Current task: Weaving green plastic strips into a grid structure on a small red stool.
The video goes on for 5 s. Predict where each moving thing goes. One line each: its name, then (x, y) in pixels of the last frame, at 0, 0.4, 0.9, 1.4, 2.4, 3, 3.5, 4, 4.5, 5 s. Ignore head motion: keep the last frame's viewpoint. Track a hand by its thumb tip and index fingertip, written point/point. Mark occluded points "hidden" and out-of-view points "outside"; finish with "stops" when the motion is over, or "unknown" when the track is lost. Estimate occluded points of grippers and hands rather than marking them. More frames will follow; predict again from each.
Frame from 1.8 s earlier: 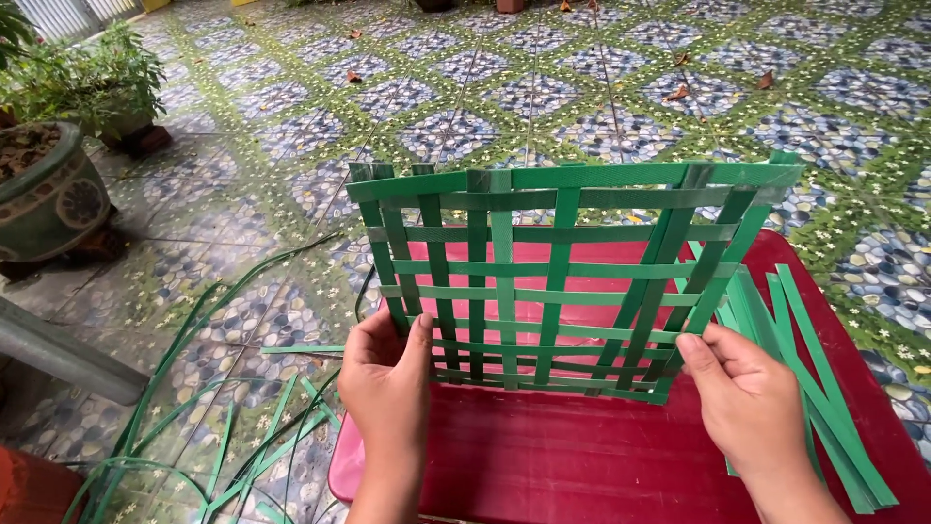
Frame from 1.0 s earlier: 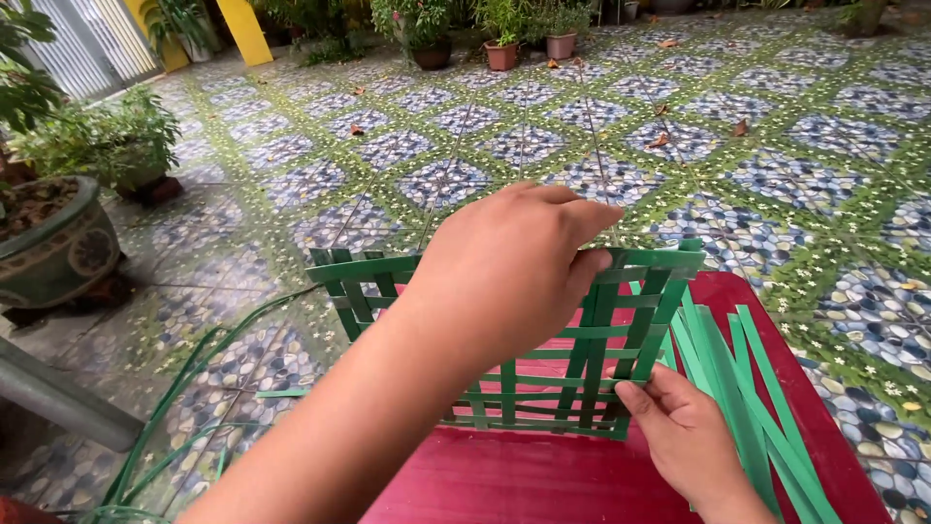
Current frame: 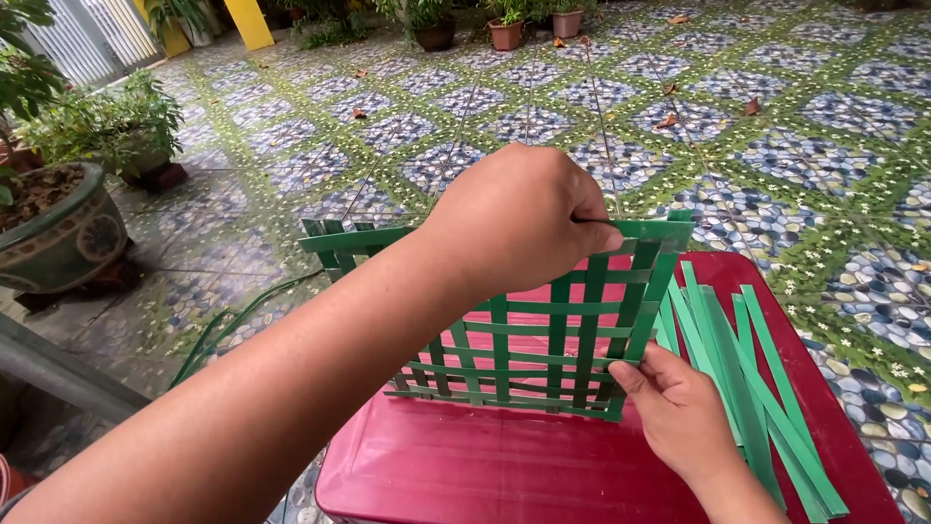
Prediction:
woven green plastic strip grid: (502, 329) (504, 331) (510, 323) (506, 325) (510, 329) (519, 365) (534, 325) (586, 413) (530, 342) (522, 348)
left hand: (612, 233)/(566, 260) (638, 235)/(577, 253) (351, 234)/(346, 212) (355, 331)/(378, 327) (360, 321)/(387, 313) (406, 363)/(427, 341) (385, 331)/(375, 276) (447, 386)/(461, 358) (416, 344)/(425, 318) (408, 347)/(426, 322)
right hand: (615, 366)/(606, 361) (618, 367)/(605, 349) (621, 367)/(644, 382) (627, 367)/(669, 394) (642, 356)/(662, 379) (639, 371)/(652, 351) (710, 334)/(681, 303) (702, 353)/(661, 349) (646, 367)/(671, 352) (640, 368)/(661, 357)

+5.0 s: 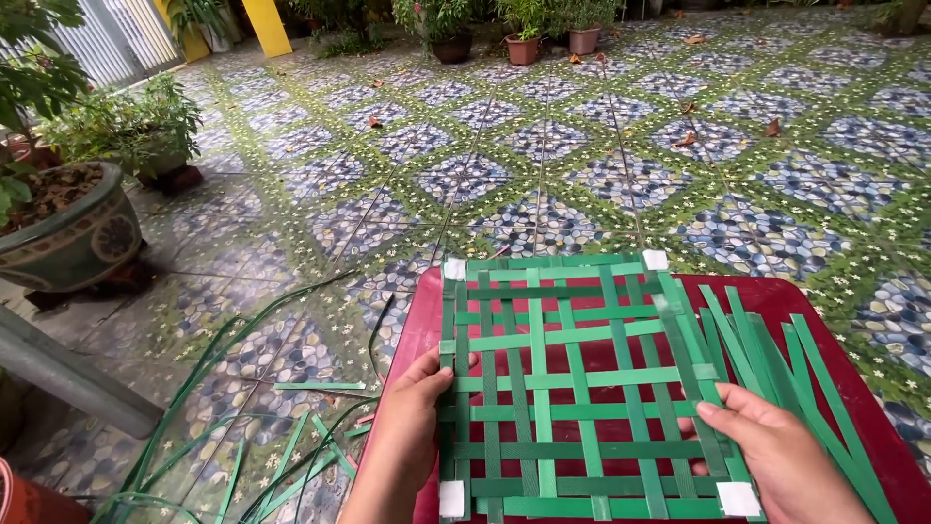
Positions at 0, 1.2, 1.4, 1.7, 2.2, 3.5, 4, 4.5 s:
woven green plastic strip grid: (572, 378) (605, 337) (626, 321) (661, 298) (620, 344) (604, 347) (601, 339) (599, 335)
left hand: (450, 374)/(468, 347) (492, 393)/(485, 357) (544, 414)/(530, 369) (486, 376)/(500, 361) (431, 383)/(456, 366) (477, 385)/(465, 390) stops
right hand: (702, 405)/(719, 393) (886, 362)/(753, 312) (760, 370)/(727, 335) (812, 363)/(816, 332) (764, 375)/(772, 347) (694, 425)/(740, 456) (684, 428)/(724, 407) (684, 427)/(722, 415)

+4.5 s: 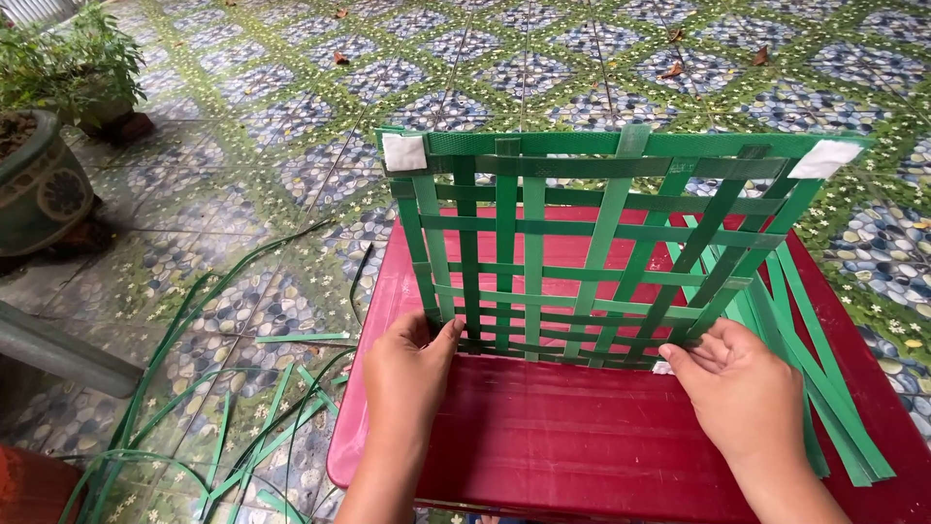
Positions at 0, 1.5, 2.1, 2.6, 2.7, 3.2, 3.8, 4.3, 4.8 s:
left hand: (457, 326)/(449, 329) (460, 326)/(456, 329) (439, 340)/(445, 322) (441, 334)/(446, 322) (441, 328)/(447, 323) (433, 317)/(444, 314) (435, 317)/(442, 307) (431, 319)/(451, 320) (433, 319)/(450, 321)
right hand: (666, 355)/(704, 341) (661, 354)/(696, 387) (661, 354)/(688, 356) (671, 349)/(691, 362) (674, 347)/(694, 352) (689, 339)/(712, 364) (687, 345)/(702, 366) (691, 333)/(707, 359) (694, 330)/(707, 351)

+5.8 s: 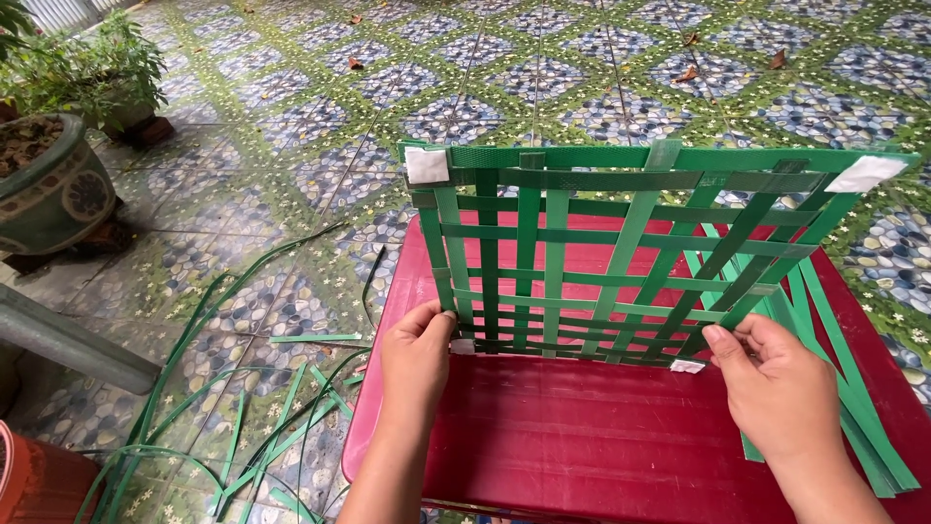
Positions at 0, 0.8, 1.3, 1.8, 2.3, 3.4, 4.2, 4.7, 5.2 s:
woven green plastic strip grid: (604, 274) (603, 278) (601, 272) (602, 272) (601, 267) (600, 264) (595, 299) stops
left hand: (448, 319)/(469, 308) (441, 298)/(445, 282) (454, 300)/(452, 283) (457, 306)/(455, 286) (463, 308)/(464, 294) (465, 310)/(466, 298) (424, 300)/(450, 302) (425, 307)/(451, 313) (428, 311)/(448, 331)
right hand: (712, 330)/(721, 358) (734, 328)/(751, 315) (722, 324)/(740, 352) (721, 326)/(737, 325) (726, 324)/(745, 306) (738, 321)/(746, 302) (766, 323)/(778, 297) (766, 318)/(767, 306) (756, 322)/(759, 306)

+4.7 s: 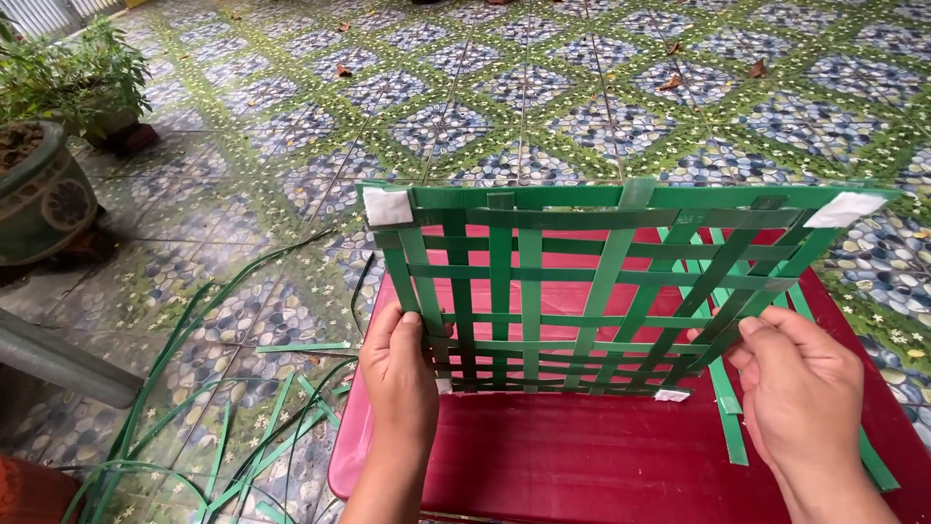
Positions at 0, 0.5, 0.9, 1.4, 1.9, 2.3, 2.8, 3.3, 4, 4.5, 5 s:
left hand: (410, 317)/(437, 322) (413, 320)/(433, 341) (413, 323)/(440, 326) (377, 276)/(408, 277) (387, 280)/(407, 285) (393, 294)/(420, 301) (389, 300)/(406, 304) (394, 307)/(410, 316) (397, 304)/(414, 312) (390, 279)/(401, 259) (371, 262)/(396, 266)
right hand: (748, 323)/(749, 311) (739, 328)/(742, 311) (734, 332)/(731, 337) (803, 285)/(797, 273) (790, 291)/(793, 293) (766, 300)/(771, 293) (764, 302)/(766, 293) (752, 307)/(761, 289) (749, 306)/(754, 289) (794, 287)/(788, 261) (807, 267)/(802, 270)

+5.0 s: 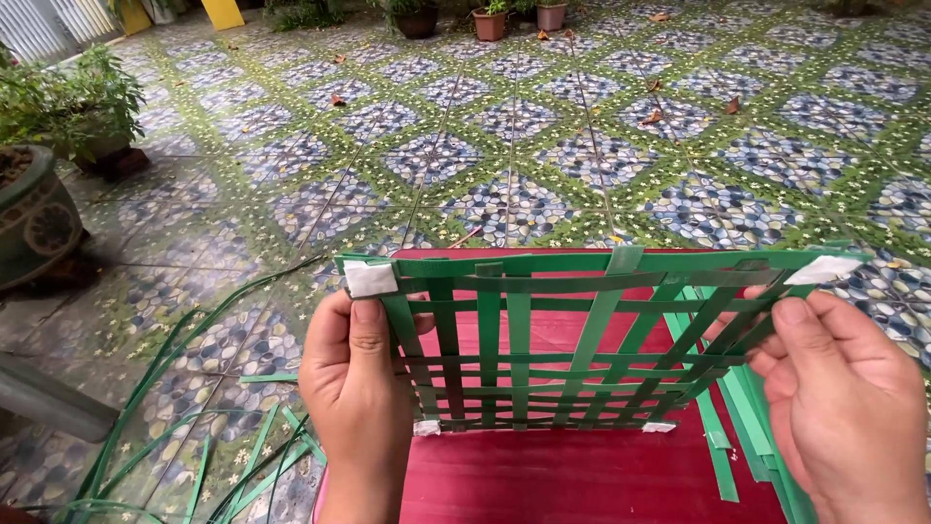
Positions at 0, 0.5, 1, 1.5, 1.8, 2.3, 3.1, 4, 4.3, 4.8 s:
woven green plastic strip grid: (564, 352) (566, 350) (564, 342) (565, 344) (564, 345) (562, 340) (563, 339) (592, 235) (609, 219) (559, 309)
left hand: (364, 303)/(388, 307) (373, 305)/(388, 285) (385, 319)/(402, 300) (387, 327)/(404, 310) (388, 332)/(402, 316) (388, 334)/(402, 317) (389, 337)/(406, 325) (432, 347)/(440, 317) (425, 343)/(450, 316) (433, 366)/(428, 335)
right hand: (784, 308)/(779, 310) (781, 311)/(800, 298) (754, 325)/(769, 310) (743, 330)/(760, 314) (742, 330)/(759, 314) (740, 335)/(754, 314) (736, 336)/(754, 310) (715, 377)/(677, 330) (673, 384)/(690, 397) (677, 369)/(707, 394)

